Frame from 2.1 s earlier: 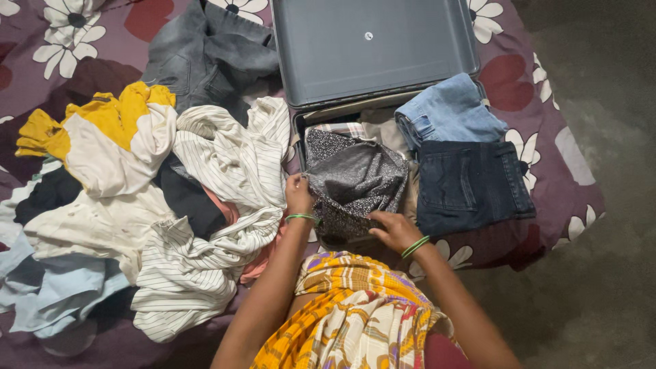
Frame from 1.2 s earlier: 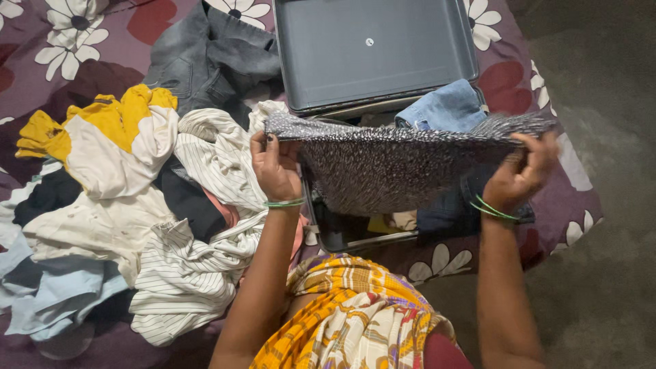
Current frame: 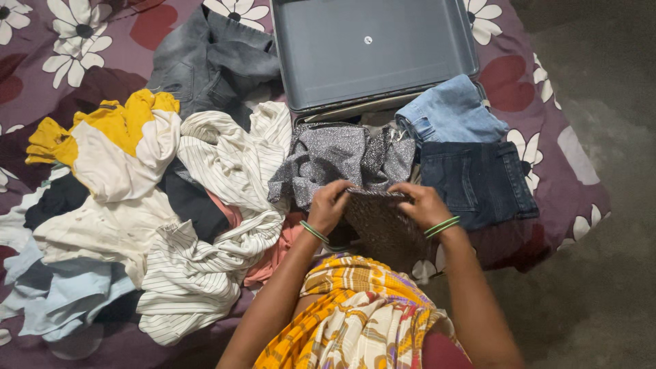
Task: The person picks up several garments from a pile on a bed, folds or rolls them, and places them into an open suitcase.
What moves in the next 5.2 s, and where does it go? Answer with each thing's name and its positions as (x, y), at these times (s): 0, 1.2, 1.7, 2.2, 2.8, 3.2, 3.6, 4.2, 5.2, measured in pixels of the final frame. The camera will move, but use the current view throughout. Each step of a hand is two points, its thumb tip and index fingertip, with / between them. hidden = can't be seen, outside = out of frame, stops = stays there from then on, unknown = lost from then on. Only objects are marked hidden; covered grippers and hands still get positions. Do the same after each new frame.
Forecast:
black and white speckled garment: (354, 184) (349, 183) (351, 182) (353, 185) (413, 193) (377, 209) (389, 216) (438, 194) (439, 194)
left hand: (348, 193)/(351, 186) (398, 233)/(402, 219) (403, 214)/(406, 208) (428, 225)/(428, 201) (361, 195)/(363, 175) (382, 203)/(411, 182) (383, 195)/(395, 178) (334, 189)/(335, 182) (373, 191)/(372, 183)
right hand: (400, 205)/(391, 189) (422, 193)/(416, 182) (439, 189)/(435, 178) (440, 190)/(432, 173) (569, 141)/(562, 133) (434, 194)/(436, 160) (441, 186)/(437, 180) outside (535, 149)/(530, 140)

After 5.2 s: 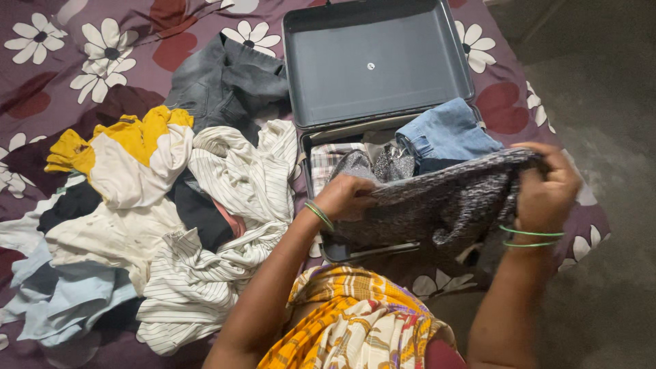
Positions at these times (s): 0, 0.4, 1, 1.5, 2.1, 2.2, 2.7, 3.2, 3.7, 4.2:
black and white speckled garment: (436, 203) (462, 205) (396, 223) (398, 229) (465, 198) (470, 197) (409, 210) (390, 218) (422, 198) (443, 189)
left hand: (372, 201)/(372, 194) (348, 192)/(349, 189) (400, 188)/(400, 179) (408, 195)/(405, 185) (371, 188)/(366, 180) (363, 184)/(360, 176) (389, 190)/(389, 178) (394, 194)/(390, 183) (387, 202)/(386, 185) (381, 228)/(379, 205)
right hand: (524, 160)/(519, 151) (631, 167)/(621, 157) (399, 201)/(404, 175) (404, 203)/(406, 189) (600, 157)/(595, 156) (620, 160)/(617, 157) (436, 178)/(445, 179) (401, 202)/(400, 189) (462, 170)/(465, 160) (507, 161)/(510, 156)

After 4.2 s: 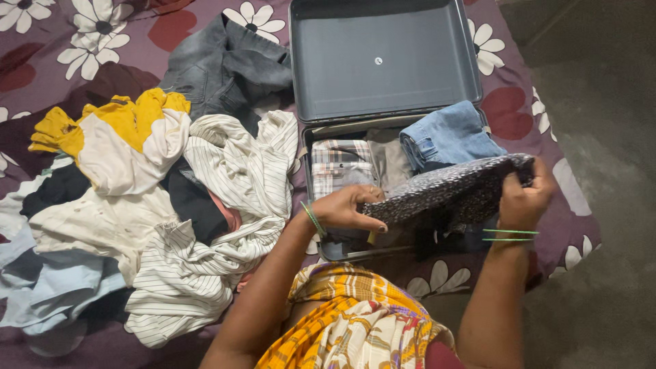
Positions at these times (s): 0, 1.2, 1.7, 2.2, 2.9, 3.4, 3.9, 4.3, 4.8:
black and white speckled garment: (446, 195) (400, 213) (379, 230) (392, 198) (385, 140) (379, 183) (424, 155) (425, 153) (367, 184)
left hand: (383, 231)/(381, 207) (351, 173)/(350, 169) (383, 180)/(382, 175) (366, 173)/(366, 167) (374, 169)/(353, 113) (384, 217)/(390, 183) (414, 251)/(418, 227) (369, 199)/(370, 177) (352, 186)/(352, 165)
right hand: (511, 171)/(514, 166) (478, 172)/(478, 162) (394, 193)/(388, 175) (435, 174)/(429, 159) (418, 125)/(408, 102) (393, 161)/(371, 140) (449, 99)/(445, 75) (493, 121)/(498, 96) (427, 181)/(437, 154)

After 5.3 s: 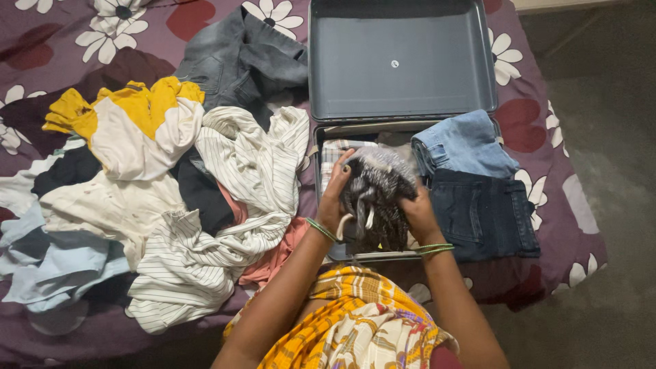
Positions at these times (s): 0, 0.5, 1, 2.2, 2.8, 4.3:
black and white speckled garment: (377, 195) (387, 185) (381, 194) (402, 185) (375, 188) (387, 184)
left hand: (347, 170)/(353, 151) (373, 195)/(366, 179) (359, 189)/(353, 172) (376, 206)/(357, 179) (360, 190)/(359, 183) (347, 190)/(338, 180)
right hand: (396, 196)/(399, 170) (417, 185)/(400, 179) (429, 195)/(423, 165) (425, 184)/(416, 177) (407, 185)/(397, 177) (412, 180)/(398, 175)

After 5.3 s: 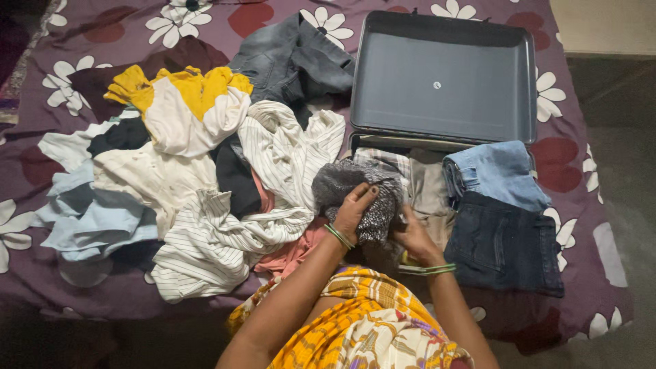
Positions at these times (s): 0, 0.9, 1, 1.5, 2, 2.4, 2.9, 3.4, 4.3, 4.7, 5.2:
black and white speckled garment: (361, 195) (357, 210) (360, 212) (359, 199) (349, 211) (355, 170) (293, 150) (203, 88) (106, 45) (161, 103) (166, 108)
left hand: (375, 191)/(377, 190) (309, 173)/(311, 177) (319, 185)/(320, 190) (335, 221)/(335, 214) (334, 216)/(335, 192) (335, 208)/(342, 200) (250, 163)/(243, 141) (119, 93)/(134, 82) (52, 64)/(35, 42) (118, 117)/(123, 96) (106, 113)/(108, 99)
right hand: (391, 231)/(400, 201) (391, 220)/(391, 202) (373, 218)/(374, 190) (364, 236)/(364, 225) (352, 199)/(338, 181) (381, 157)/(373, 155) (340, 148)/(334, 129) (280, 115)/(274, 92) (174, 58)/(161, 36) (200, 90)/(189, 78) (191, 78)/(179, 63)

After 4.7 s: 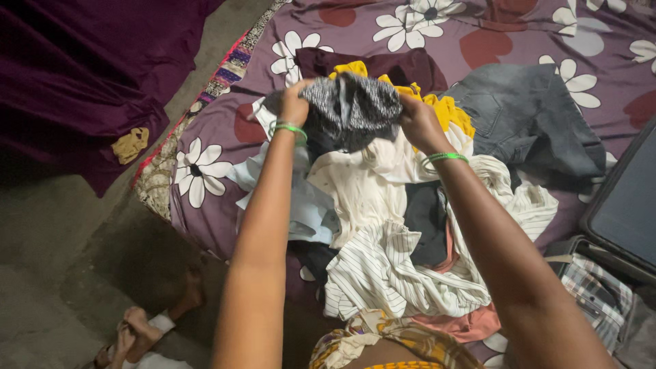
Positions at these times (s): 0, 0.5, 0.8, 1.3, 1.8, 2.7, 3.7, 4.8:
black and white speckled garment: (346, 108) (351, 115) (340, 92) (338, 116) (330, 99) (328, 120) (334, 126) (334, 126)
left hand: (300, 101)/(313, 84) (296, 98)/(303, 86) (309, 85)/(315, 72) (305, 131)/(311, 116) (321, 121)/(319, 113) (323, 141)/(321, 130) (362, 183)/(353, 151) (411, 270)/(418, 235)
right hand: (396, 114)/(392, 98) (394, 100)/(392, 81) (380, 101)/(379, 95) (386, 107)/(378, 101) (365, 133)/(357, 116) (372, 155)/(366, 128) (376, 187)/(370, 157) (416, 268)/(426, 234)

